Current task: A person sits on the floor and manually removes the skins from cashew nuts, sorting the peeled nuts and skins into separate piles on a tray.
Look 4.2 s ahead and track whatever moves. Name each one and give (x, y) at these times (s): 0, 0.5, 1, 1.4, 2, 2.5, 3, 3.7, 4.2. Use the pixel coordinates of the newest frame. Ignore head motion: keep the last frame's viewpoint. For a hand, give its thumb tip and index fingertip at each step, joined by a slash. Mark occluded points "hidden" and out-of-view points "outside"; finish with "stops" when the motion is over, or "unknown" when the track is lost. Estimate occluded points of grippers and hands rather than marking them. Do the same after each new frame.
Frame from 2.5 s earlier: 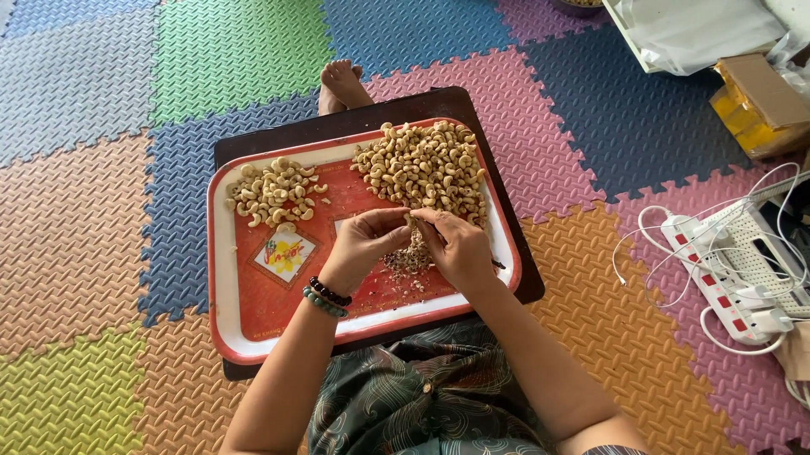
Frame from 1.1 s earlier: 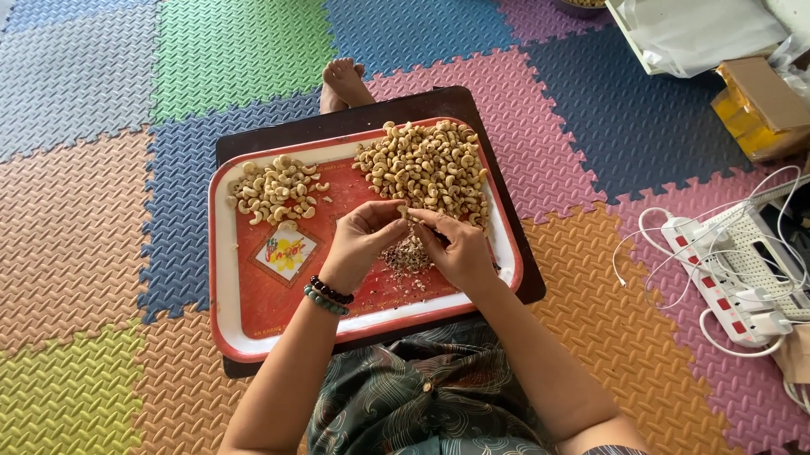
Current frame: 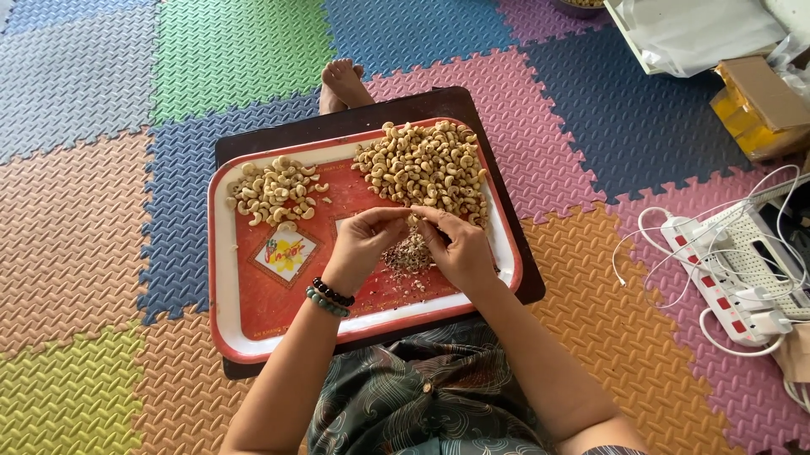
small dark peeling knife: (443, 235) (443, 236) (438, 238) (436, 239) (437, 238) (441, 237) (494, 260) (438, 238) (440, 236)

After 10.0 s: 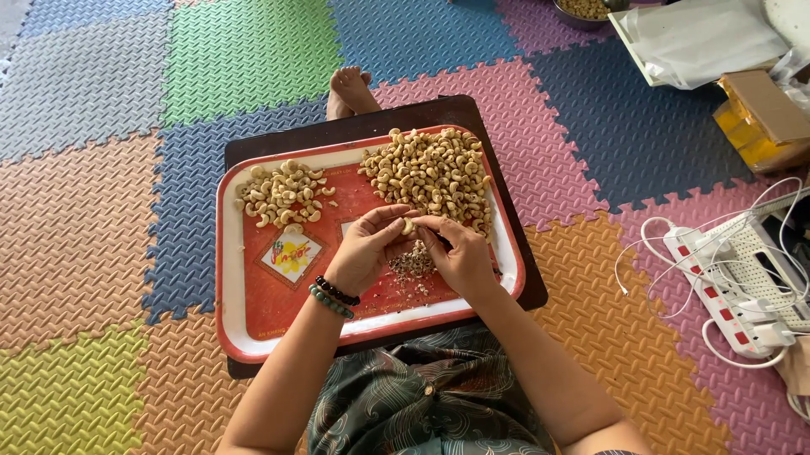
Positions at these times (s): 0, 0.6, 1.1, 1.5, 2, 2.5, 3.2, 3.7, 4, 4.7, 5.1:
left hand: (400, 219)/(405, 207) (406, 226)/(402, 205) (410, 230)/(402, 211) (412, 233)/(401, 210) (412, 230)/(404, 206) (403, 226)/(402, 209) (310, 183)/(313, 172) (387, 206)/(394, 202) (395, 220)/(393, 216) (383, 212)/(389, 206) (387, 215)/(384, 212)
right hand: (416, 230)/(410, 222) (419, 232)/(414, 218) (416, 231)/(409, 221) (418, 230)/(410, 219) (418, 229)/(413, 218) (424, 226)/(418, 216) (428, 227)/(422, 219) stops

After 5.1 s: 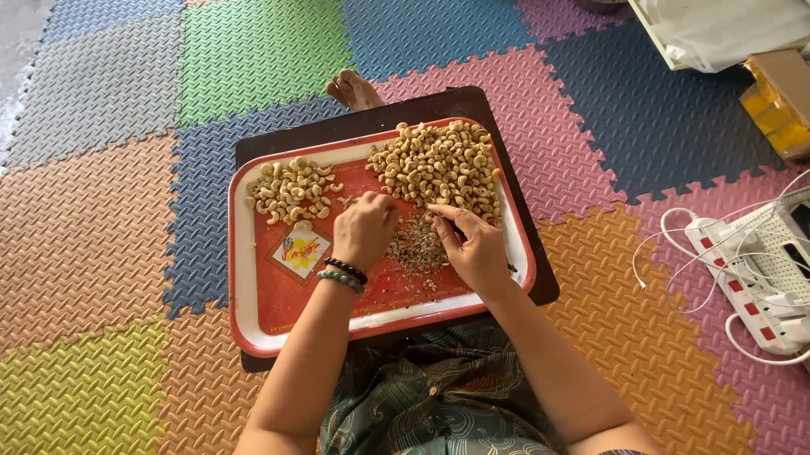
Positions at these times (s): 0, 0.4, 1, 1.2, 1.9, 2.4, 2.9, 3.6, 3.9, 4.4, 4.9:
small cashew piece: hidden (388, 223) (386, 211) (323, 199) hidden hidden hidden hidden hidden hidden hidden
small cashew piece: hidden hidden hidden hidden hidden (417, 218) (419, 220) (416, 220) (418, 220) (416, 217) (360, 195)
left hand: (394, 209)/(391, 206) (388, 223)/(390, 220) (383, 209)/(384, 208) (317, 183)/(318, 183) (389, 216)/(389, 212) (412, 224)/(415, 215) (418, 227)/(415, 212) (416, 227)/(416, 210) (417, 228)/(412, 204) (417, 225)/(409, 200) (363, 198)/(360, 181)
right hand: (437, 218)/(431, 209) (437, 220)/(429, 211) (437, 218)/(429, 208) (435, 221)/(428, 212) (433, 221)/(428, 211) (426, 227)/(420, 219) (421, 229)/(419, 218) (422, 229)/(416, 220) (422, 227)/(417, 218) (421, 227)/(417, 216) (430, 226)/(424, 217)

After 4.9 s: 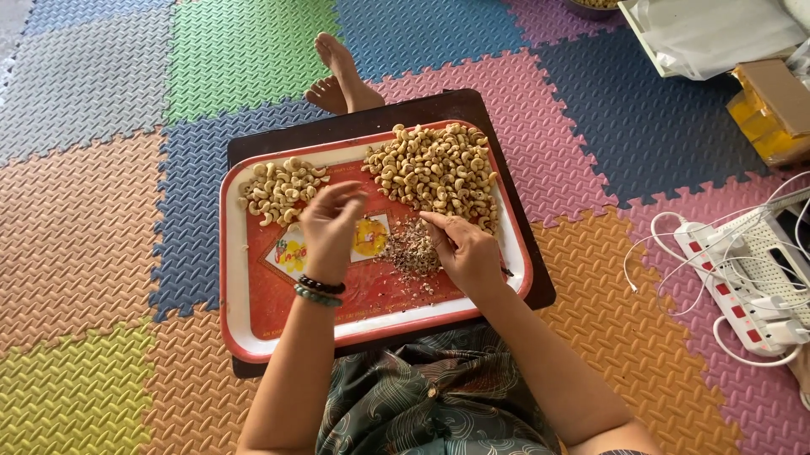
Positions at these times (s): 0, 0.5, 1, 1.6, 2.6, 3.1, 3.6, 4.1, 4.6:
small cashew piece: hidden (398, 231) (297, 207) hidden hidden hidden hidden hidden hidden
cashew piece with skin: hidden hidden hidden (386, 194) (420, 215) stops
left hand: (362, 199)/(359, 182) (396, 235)/(396, 233) (345, 195)/(347, 192) (388, 199)/(388, 195) (418, 223)/(416, 209) (413, 220)/(415, 210) stops

